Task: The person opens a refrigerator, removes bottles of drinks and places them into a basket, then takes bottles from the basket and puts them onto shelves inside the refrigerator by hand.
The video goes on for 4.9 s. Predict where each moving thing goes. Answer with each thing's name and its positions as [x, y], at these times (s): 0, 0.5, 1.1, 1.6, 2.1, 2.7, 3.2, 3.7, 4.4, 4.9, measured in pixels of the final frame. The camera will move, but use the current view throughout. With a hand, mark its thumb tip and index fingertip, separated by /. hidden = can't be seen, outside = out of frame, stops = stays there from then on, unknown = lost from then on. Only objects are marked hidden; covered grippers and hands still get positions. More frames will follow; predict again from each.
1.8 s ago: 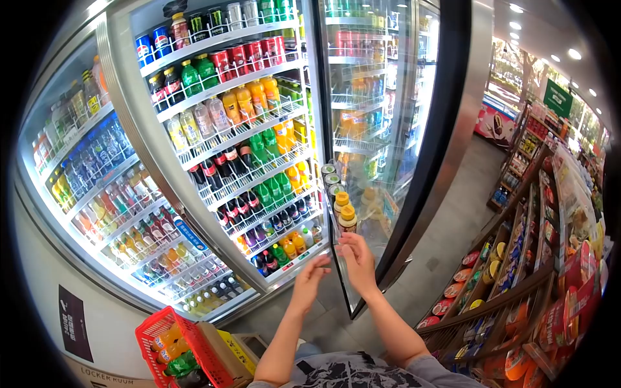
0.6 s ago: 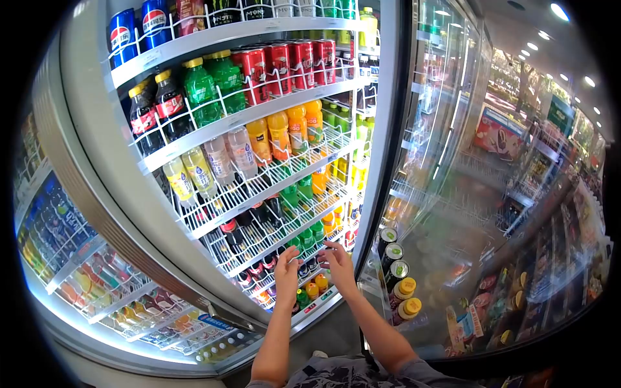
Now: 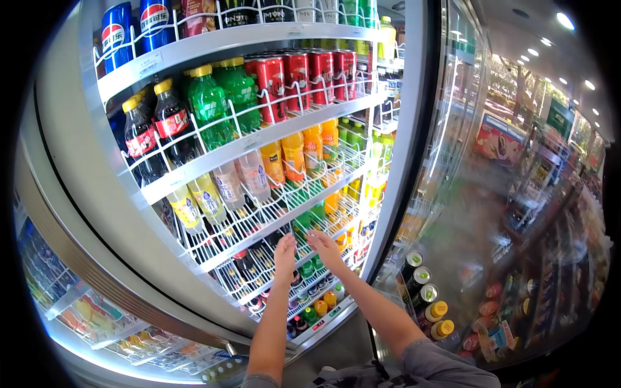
cola bottle with beige label: [281, 231] [284, 222] [284, 223] [285, 222] [290, 222] [287, 219] [290, 225] [290, 224] [297, 244] [302, 257]
left hand: [293, 243]/[291, 234] [276, 221]/[280, 219] [278, 219]/[279, 220] [278, 225]/[278, 225] [286, 228]/[285, 226] [288, 223]/[281, 220] [293, 225]/[285, 224] [290, 225]/[283, 220] [298, 247]/[297, 247] [303, 264]/[304, 265]
right hand: [313, 239]/[310, 232] [298, 222]/[289, 228] [287, 228]/[289, 232] [282, 232]/[293, 233] [288, 232]/[297, 230] [293, 229]/[298, 228] [297, 224]/[297, 225] [296, 223]/[296, 218] [303, 249]/[303, 251] [310, 268]/[310, 263]

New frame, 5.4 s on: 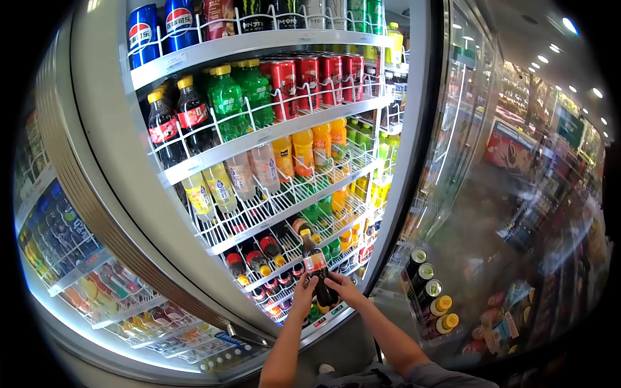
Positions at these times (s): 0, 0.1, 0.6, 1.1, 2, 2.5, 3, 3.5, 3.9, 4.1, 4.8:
cola bottle with beige label: [316, 268] [321, 270] [340, 292] [351, 325] outside outside outside outside outside outside outside
left hand: [315, 278]/[313, 271] [319, 281]/[318, 274] [340, 307]/[333, 297] [361, 349]/[349, 339] outside outside outside outside outside outside outside
right hand: [326, 280]/[322, 275] [331, 284]/[328, 277] [352, 311]/[351, 296] [375, 344]/[368, 328] outside outside outside outside outside outside outside

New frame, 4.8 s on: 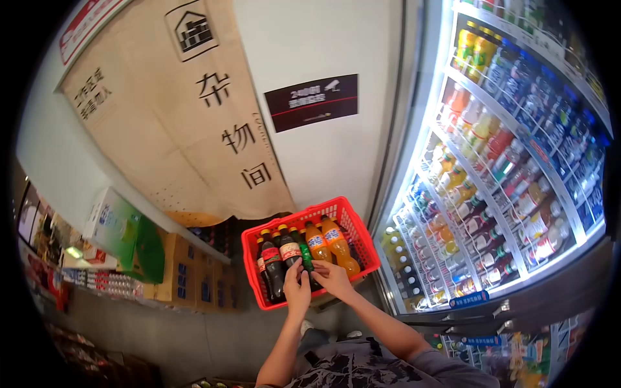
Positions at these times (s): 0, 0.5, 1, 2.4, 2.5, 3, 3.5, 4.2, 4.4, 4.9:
left hand: [305, 272]/[299, 260] [374, 265]/[379, 257] [424, 339]/[430, 337] [427, 348]/[434, 348] [427, 358]/[435, 355] outside outside outside [490, 360]/[491, 360] [511, 346]/[514, 339]
right hand: [314, 274]/[313, 263] [395, 269]/[396, 260] [456, 352]/[464, 350] [447, 381]/[439, 369] outside/[428, 381] outside outside outside outside/[484, 386] [506, 372]/[508, 366]

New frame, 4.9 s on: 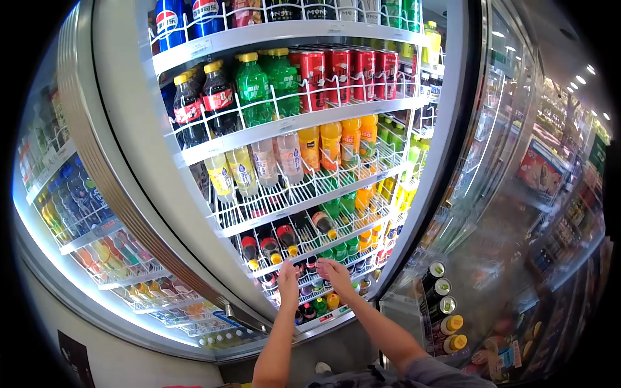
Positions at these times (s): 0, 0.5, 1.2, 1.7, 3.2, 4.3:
cola bottle with beige label: [321, 222] [323, 220] [331, 227] [344, 229] [335, 279] [336, 337]
left hand: [291, 267]/[289, 260] [328, 250]/[324, 239] [330, 242]/[320, 221] [342, 242]/[334, 222] [328, 289]/[329, 283] [335, 355]/[329, 341]
right hand: [325, 264]/[320, 261] [329, 233]/[335, 222] [337, 231]/[343, 223] [347, 230]/[355, 219] [345, 292]/[345, 280] [350, 354]/[348, 333]

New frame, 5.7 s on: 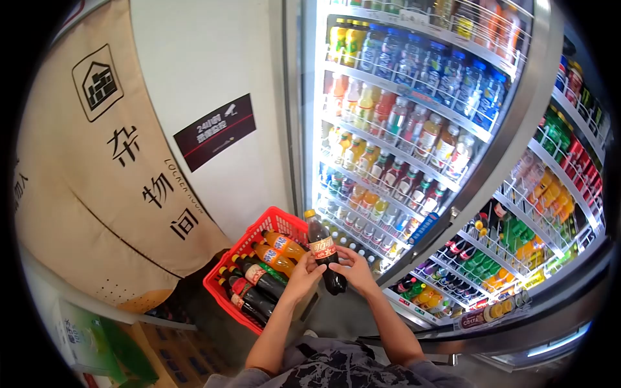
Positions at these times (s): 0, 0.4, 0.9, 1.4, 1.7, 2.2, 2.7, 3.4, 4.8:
glass refrigerator door: [519, 301] [519, 301] [519, 301] [519, 301] [519, 301] [519, 301] [519, 301] [564, 201] [555, 277]
cola bottle with beige label: [325, 252] [284, 252] [275, 259] [273, 266] [272, 266] [273, 265] [278, 264] stops
left hand: [325, 266]/[318, 251] [284, 262]/[274, 255] [280, 263]/[264, 259] [283, 267]/[268, 266] [280, 268]/[271, 267] [270, 260]/[267, 259] [329, 238]/[330, 232] [439, 239]/[440, 234] [443, 295]/[450, 287]
right hand: [331, 266]/[334, 248] [288, 261]/[288, 245] [281, 261]/[282, 247] [280, 265]/[279, 253] [278, 266]/[278, 254] [283, 256]/[283, 244] [353, 233]/[356, 222] [458, 239]/[458, 236] [458, 322]/[444, 315]

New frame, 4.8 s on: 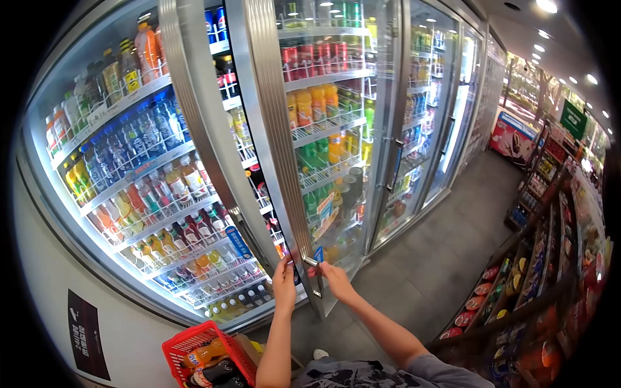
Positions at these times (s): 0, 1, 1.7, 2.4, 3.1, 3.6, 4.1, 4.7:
glass refrigerator door: [335, 155] [454, 157] stops
cola bottle with red label: hidden [277, 177] [277, 177] [276, 172] [282, 170] [299, 172] [305, 198] [312, 207]
left hand: [289, 265]/[288, 255] [361, 267]/[360, 251] [284, 209]/[276, 199] [286, 204]/[285, 200] [289, 198]/[288, 194] [297, 194]/[284, 183] [310, 210]/[303, 202] [308, 216]/[311, 212]
right hand: [324, 263]/[311, 271] [392, 247]/[384, 239] [313, 192]/[306, 191] [281, 190]/[284, 176] [286, 175]/[290, 171] [310, 163]/[314, 166] [315, 172]/[315, 176] [321, 216]/[318, 210]

